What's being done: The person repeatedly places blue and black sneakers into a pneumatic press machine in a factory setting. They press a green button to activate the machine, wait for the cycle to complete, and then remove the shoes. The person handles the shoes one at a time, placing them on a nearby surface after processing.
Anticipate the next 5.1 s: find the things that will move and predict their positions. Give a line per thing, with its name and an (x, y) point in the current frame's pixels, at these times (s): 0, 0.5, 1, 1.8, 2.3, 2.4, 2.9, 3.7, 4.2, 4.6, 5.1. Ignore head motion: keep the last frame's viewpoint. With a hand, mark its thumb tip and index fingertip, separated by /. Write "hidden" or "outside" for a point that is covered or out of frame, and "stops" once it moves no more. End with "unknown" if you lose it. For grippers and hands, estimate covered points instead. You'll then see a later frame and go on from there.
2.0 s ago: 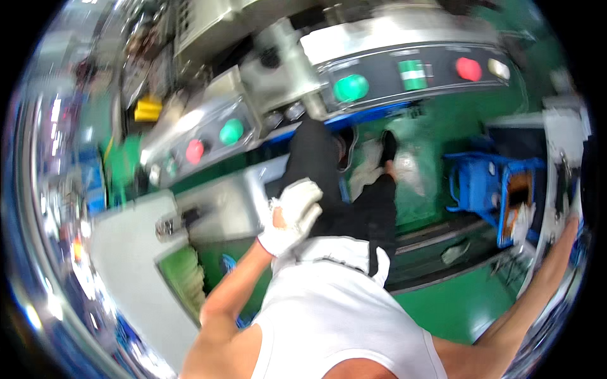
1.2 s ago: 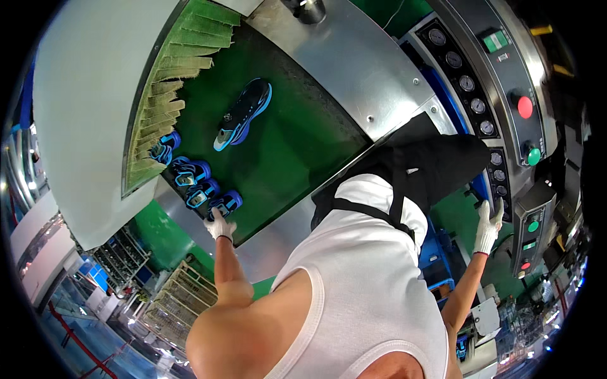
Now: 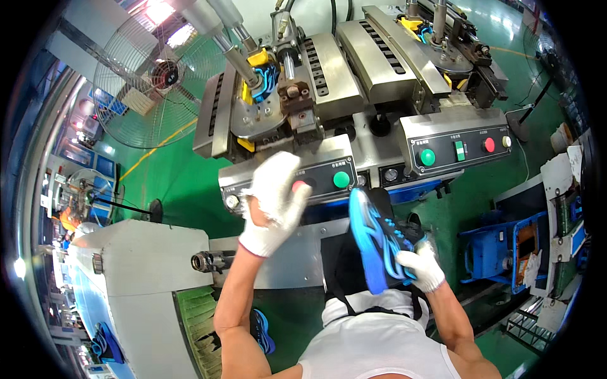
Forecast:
black and blue sneaker: (381, 241) (404, 221) (399, 227) (235, 100) (271, 93) (251, 102) hidden hidden hidden hidden hidden
black and blue sneaker: (265, 81) (269, 92) (263, 97) (253, 262) (253, 257) (253, 253) (263, 262) (559, 289) hidden hidden hidden
black and blue sneaker: (261, 332) (261, 332) (261, 332) (261, 332) (261, 332) (261, 332) (261, 332) (261, 332) (261, 332) (261, 332) (281, 300)
left hand: (303, 187)/(296, 160) (263, 111)/(256, 96) (263, 82)/(253, 71) (270, 281)/(253, 270) (276, 279)/(260, 269) (278, 272)/(257, 264) (269, 268)/(267, 262) (464, 288)/(485, 280) (400, 262)/(408, 248) (227, 303)/(224, 305) (286, 311)/(272, 306)
right hand: (397, 255)/(393, 234) (421, 253)/(426, 228) (421, 251)/(415, 233) (257, 80)/(261, 78) (276, 84)/(284, 74) (259, 96)/(272, 85) (337, 219)/(330, 184) (542, 309)/(545, 310) unknown

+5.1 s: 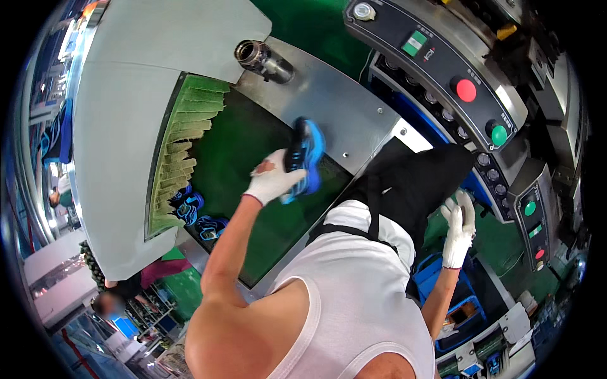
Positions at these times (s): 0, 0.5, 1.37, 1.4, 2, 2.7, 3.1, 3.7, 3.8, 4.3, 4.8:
black and blue sneaker: (303, 159) (458, 238) (463, 268) (465, 267) (506, 274) (568, 148) (568, 139) hidden hidden hidden hidden
black and blue sneaker: hidden hidden (569, 152) (571, 153) (526, 239) (485, 185) (483, 187) (474, 215) (471, 219) (493, 329) (494, 358)
left hand: (300, 175)/(286, 156) (487, 223)/(525, 204) unknown
right hand: (461, 207)/(461, 195) (474, 249)/(464, 221) (453, 291)/(449, 274) (455, 292)/(451, 274) (496, 285)/(500, 274) (573, 147)/(574, 158) (568, 143)/(568, 147) (494, 168)/(520, 169) (494, 175)/(520, 179) (448, 276)/(471, 294) (497, 353)/(487, 358)

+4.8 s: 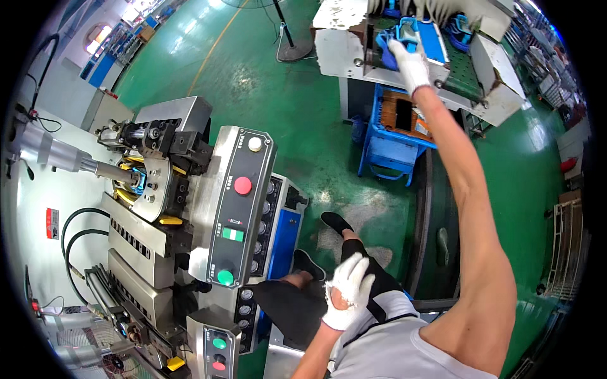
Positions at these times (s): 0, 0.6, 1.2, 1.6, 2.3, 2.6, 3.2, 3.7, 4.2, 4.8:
black and blue sneaker: (121, 333) (121, 333) (121, 333) (121, 333) (121, 333) (121, 333) (160, 324) outside outside outside
black and blue sneaker: hidden hidden (433, 378) outside outside (296, 370) (301, 311) (232, 318) (148, 326) (141, 329)
left hand: (370, 278)/(366, 261) (293, 363)/(288, 361) outside/(458, 374) outside/(441, 377) outside outside (150, 313)/(143, 324) outside outside (307, 378)/outside
right hand: (391, 41)/(407, 41) (368, 111)/(374, 99) (294, 260)/(289, 239) (277, 279)/(268, 266) outside (298, 375)/(292, 362) (322, 334)/(305, 305) (258, 325)/(246, 317) (141, 324)/(142, 318) (157, 338)/(145, 317)

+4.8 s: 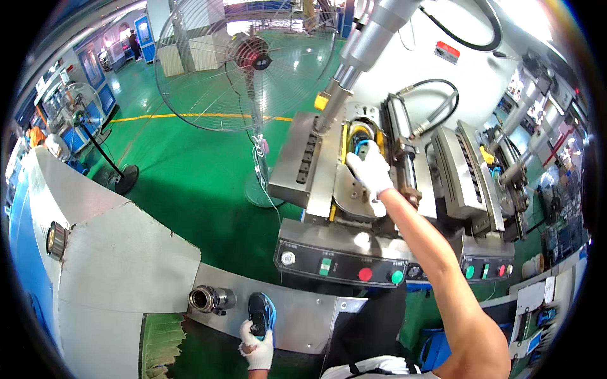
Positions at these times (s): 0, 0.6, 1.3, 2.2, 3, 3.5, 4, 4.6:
black and blue sneaker: (261, 315) (308, 333) (513, 374) hidden hidden hidden hidden hidden
black and blue sneaker: (495, 171) (495, 171) (495, 171) (495, 171) (495, 171) (495, 171) (495, 171) (464, 188)
black and blue sneaker: hidden hidden hidden hidden outside outside (444, 329) (451, 337)
left hand: (272, 333)/(252, 324) (300, 325)/(296, 320) (466, 378)/(487, 368) (322, 350)/(317, 342) outside outside (451, 319)/(463, 295) (476, 180)/(473, 169)
right hand: (353, 162)/(371, 150) (366, 326)/(382, 288) unknown

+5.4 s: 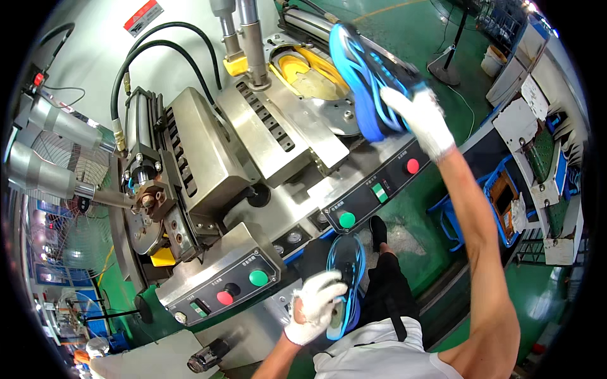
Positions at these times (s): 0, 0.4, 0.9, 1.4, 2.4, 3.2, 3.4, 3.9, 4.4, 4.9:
black and blue sneaker: (345, 284) (318, 297) (318, 299) (343, 312) (553, 148) hidden hidden hidden (559, 142) (559, 142)
black and blue sneaker: (374, 83) (304, 80) (302, 46) stops
black and blue sneaker: outside outside outside outside outside outside outside outside outside (278, 346)
left hand: (332, 298)/(343, 287) (319, 321)/(327, 308) (322, 317)/(326, 306) (334, 296)/(338, 288) (390, 310)/(395, 296) outside outside outside outside (261, 335)/(247, 325)
right hand: (379, 98)/(387, 90) (304, 81)/(315, 73) (304, 111)/(313, 80) (352, 274)/(362, 234) (541, 140)/(545, 143) (415, 237)/(421, 226) (415, 226)/(419, 213) (373, 235)/(373, 220) (289, 360)/(276, 340) (283, 349)/(273, 328)

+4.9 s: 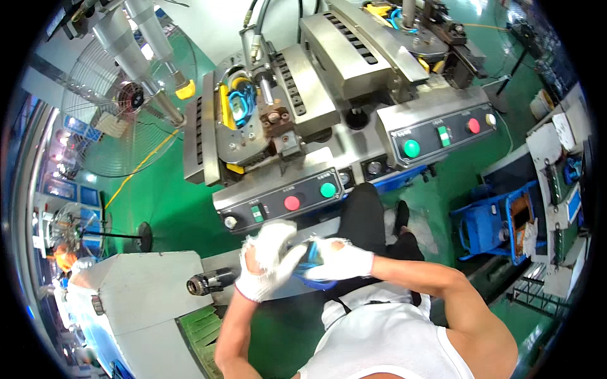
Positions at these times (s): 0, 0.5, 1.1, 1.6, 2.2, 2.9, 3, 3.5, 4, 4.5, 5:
black and blue sneaker: (242, 101) (230, 114) (204, 193) (267, 272) (268, 270) (292, 268) (299, 264) (468, 241) (568, 236) hidden hidden
black and blue sneaker: (311, 265) (397, 233) (362, 178) (238, 99) (248, 99) (231, 95) (231, 95) (231, 95) (231, 95) (231, 95) hidden
left hand: (299, 247)/(288, 231) (241, 103)/(219, 96) (200, 213)/(176, 199) (271, 288)/(255, 280) (273, 286)/(257, 277) (286, 263)/(283, 261) (294, 260)/(291, 257) (460, 260)/(487, 233) (398, 260)/(406, 240) (388, 253)/(386, 238) (287, 311)/(280, 306)
right hand: (307, 277)/(301, 255) (410, 267)/(405, 237) (382, 205)/(388, 182) (229, 91)/(232, 88) (232, 100)/(242, 94) (329, 279)/(322, 234) (334, 289)/(328, 243) (477, 264)/(485, 249) (568, 233)/(567, 241) (542, 213)/(549, 213) (383, 220)/(381, 200)

